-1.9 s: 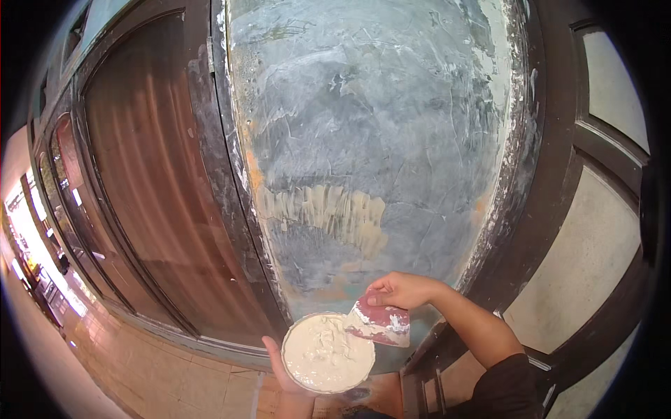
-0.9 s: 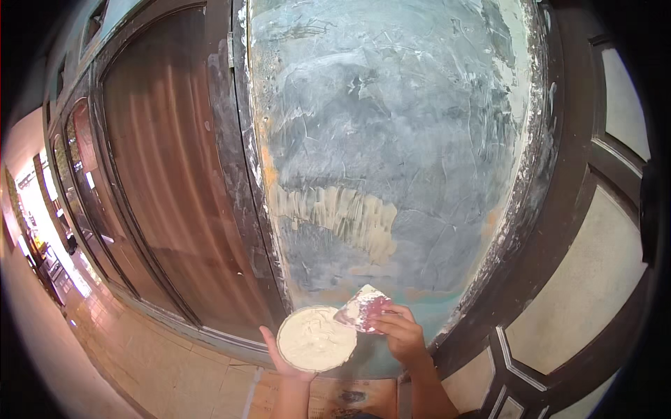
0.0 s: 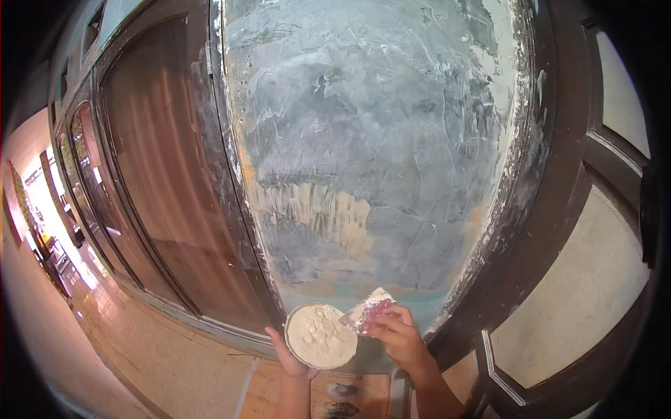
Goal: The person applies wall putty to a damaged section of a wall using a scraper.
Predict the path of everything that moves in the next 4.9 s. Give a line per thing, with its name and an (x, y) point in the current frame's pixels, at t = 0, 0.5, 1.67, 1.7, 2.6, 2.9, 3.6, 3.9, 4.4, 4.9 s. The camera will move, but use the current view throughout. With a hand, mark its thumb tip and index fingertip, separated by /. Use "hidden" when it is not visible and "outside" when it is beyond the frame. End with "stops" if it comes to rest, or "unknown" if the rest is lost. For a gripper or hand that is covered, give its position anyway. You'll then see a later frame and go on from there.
round tub of wall putty: (321, 336) (329, 336) (331, 332) (328, 331) (314, 329) (316, 329) (316, 333) (316, 334) (316, 335) (311, 326)
red putty scraper: (368, 311) (377, 305) (398, 253) (400, 250) (394, 237) (394, 242) (398, 236) (400, 235) (403, 233) (367, 273)
right hand: (383, 335)/(367, 328) (392, 332)/(375, 326) (412, 251)/(413, 242) (414, 246)/(415, 237) (405, 229)/(409, 219) (404, 232)/(409, 223) (410, 230)/(415, 220) (411, 230)/(416, 221) (414, 228)/(421, 220) (389, 275)/(381, 269)

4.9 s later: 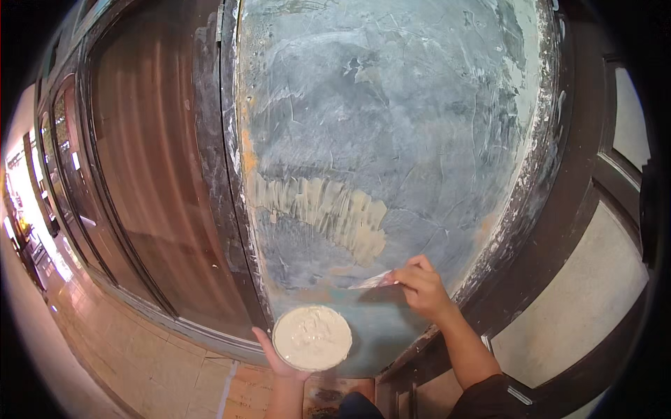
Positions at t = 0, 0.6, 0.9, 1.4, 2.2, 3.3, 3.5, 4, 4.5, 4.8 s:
round tub of wall putty: (311, 337) (309, 322) (311, 321) (315, 322) (331, 327) (322, 333) (327, 329) (328, 324) stops
red putty scraper: (377, 281) (365, 285) (366, 283) (366, 281) (371, 273) (406, 226) (405, 225) (408, 219) stops
left hand: (251, 330)/(299, 309) (243, 311)/(298, 291) (244, 310)/(298, 290) (248, 311)/(303, 290) (262, 313)/(316, 294) (262, 322)/(312, 305) (266, 317)/(316, 300) (269, 313)/(316, 295) stops
right hand: (400, 282)/(393, 276) (381, 318)/(369, 310) (380, 319)/(366, 311) (376, 314)/(365, 307) (384, 304)/(375, 297) (420, 219)/(422, 210) (418, 219)/(419, 209) (422, 212)/(424, 203) (423, 211)/(426, 201) (427, 207)/(429, 198)

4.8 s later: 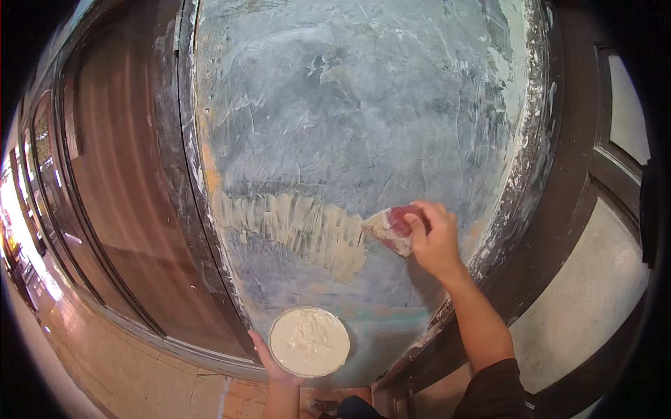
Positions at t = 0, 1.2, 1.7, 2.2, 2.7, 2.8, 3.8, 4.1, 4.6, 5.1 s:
round tub of wall putty: (309, 341) (311, 349) (315, 349) (323, 345) (317, 339) (316, 338) (312, 338) (307, 336) (300, 343) (303, 354)
red putty scraper: (391, 228) (365, 306) (363, 306) (378, 290) (392, 235) (393, 235) (386, 251) (368, 282) (369, 291) (372, 320)
left hand: (247, 332)/(294, 312) (235, 336)/(294, 311) (240, 337)/(299, 312) (251, 331)/(308, 310) (246, 327)/(301, 304) (246, 327)/(300, 304) (243, 329)/(296, 306) (236, 326)/(291, 303) (230, 332)/(292, 310) (238, 342)/(297, 322)
right hand: (409, 215)/(412, 206) (377, 336)/(370, 330) (374, 337)/(368, 331) (400, 298)/(395, 292) (408, 225)/(409, 214) (409, 225)/(410, 214) (402, 241)/(403, 230) (395, 290)/(384, 285) (392, 333)/(378, 323) (395, 354)/(380, 352)

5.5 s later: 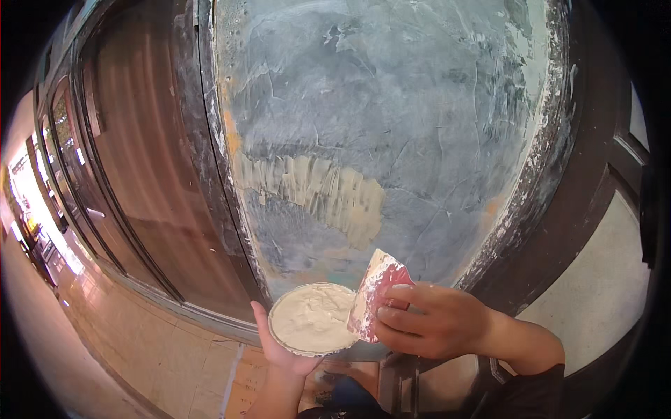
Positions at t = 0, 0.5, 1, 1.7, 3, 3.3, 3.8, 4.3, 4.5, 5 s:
round tub of wall putty: (315, 319) (317, 318) (315, 320) (312, 321) (309, 331) (304, 332) stops
red putty scraper: (377, 294) (370, 290) (372, 283) (361, 292) (415, 218) (413, 216) (413, 209) (415, 203) (409, 224) (412, 213)
right hand: (397, 334)/(380, 325) (394, 331)/(376, 321) (396, 320)/(380, 311) (384, 329)/(365, 318) (435, 208)/(436, 203) (431, 205)/(432, 199) (432, 200)/(434, 194) (435, 196)/(435, 189) (427, 209)/(427, 202) (429, 201)/(431, 194)

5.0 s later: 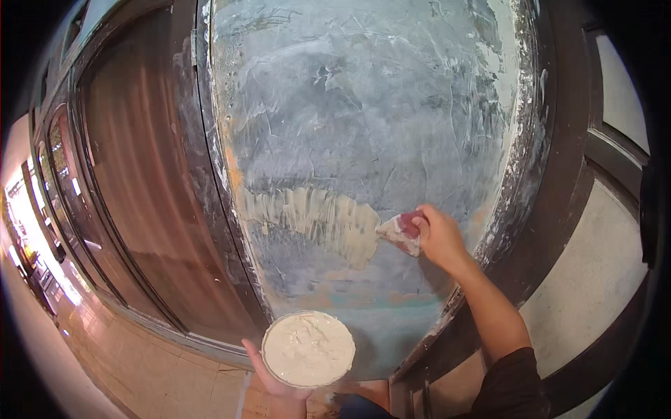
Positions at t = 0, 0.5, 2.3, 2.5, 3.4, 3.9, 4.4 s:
round tub of wall putty: (308, 350) (309, 353) (315, 353) (331, 356) (334, 361) (339, 360) (338, 356)
red putty scraper: (403, 231) (407, 225) (388, 306) (381, 322) (387, 320) (395, 330) (386, 333)
right hand: (417, 218)/(419, 212) (422, 213)/(423, 205) (392, 277)/(387, 273) (374, 304)/(370, 303) (386, 306)/(385, 313) (400, 322)/(399, 321) (399, 347)/(382, 341)

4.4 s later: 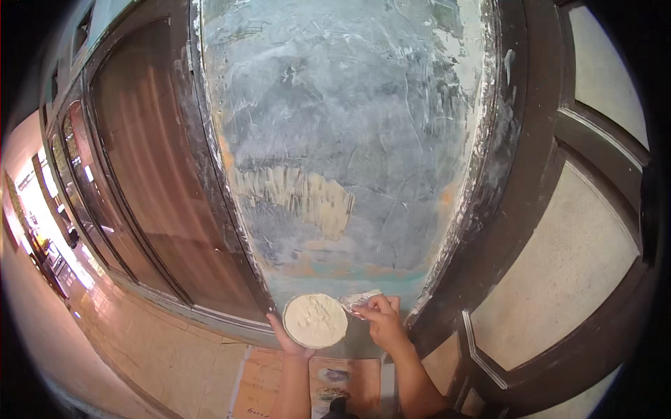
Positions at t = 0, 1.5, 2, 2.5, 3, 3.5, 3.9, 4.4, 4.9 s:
round tub of wall putty: (315, 321) (314, 324) (298, 312) (292, 310) (297, 316) (310, 323) (298, 322) (297, 314) (298, 310)
red putty scraper: (360, 303) (349, 298) (331, 288) (323, 285) (325, 290) (353, 269) (363, 249) stops
left hand: (264, 315)/(302, 298) (265, 316)/(303, 299) (252, 301)/(290, 289) (247, 296)/(284, 286) (255, 297)/(293, 291) (266, 307)/(304, 301) (253, 315)/(286, 301) (252, 310)/(285, 294) (255, 306)/(287, 291)
right hand: (372, 318)/(354, 309) (350, 320)/(334, 312) (333, 308)/(315, 299) (321, 305)/(308, 296) (326, 310)/(311, 300) (367, 283)/(361, 274) (373, 250)/(375, 248) (375, 244)/(377, 244) (375, 245)/(376, 244)

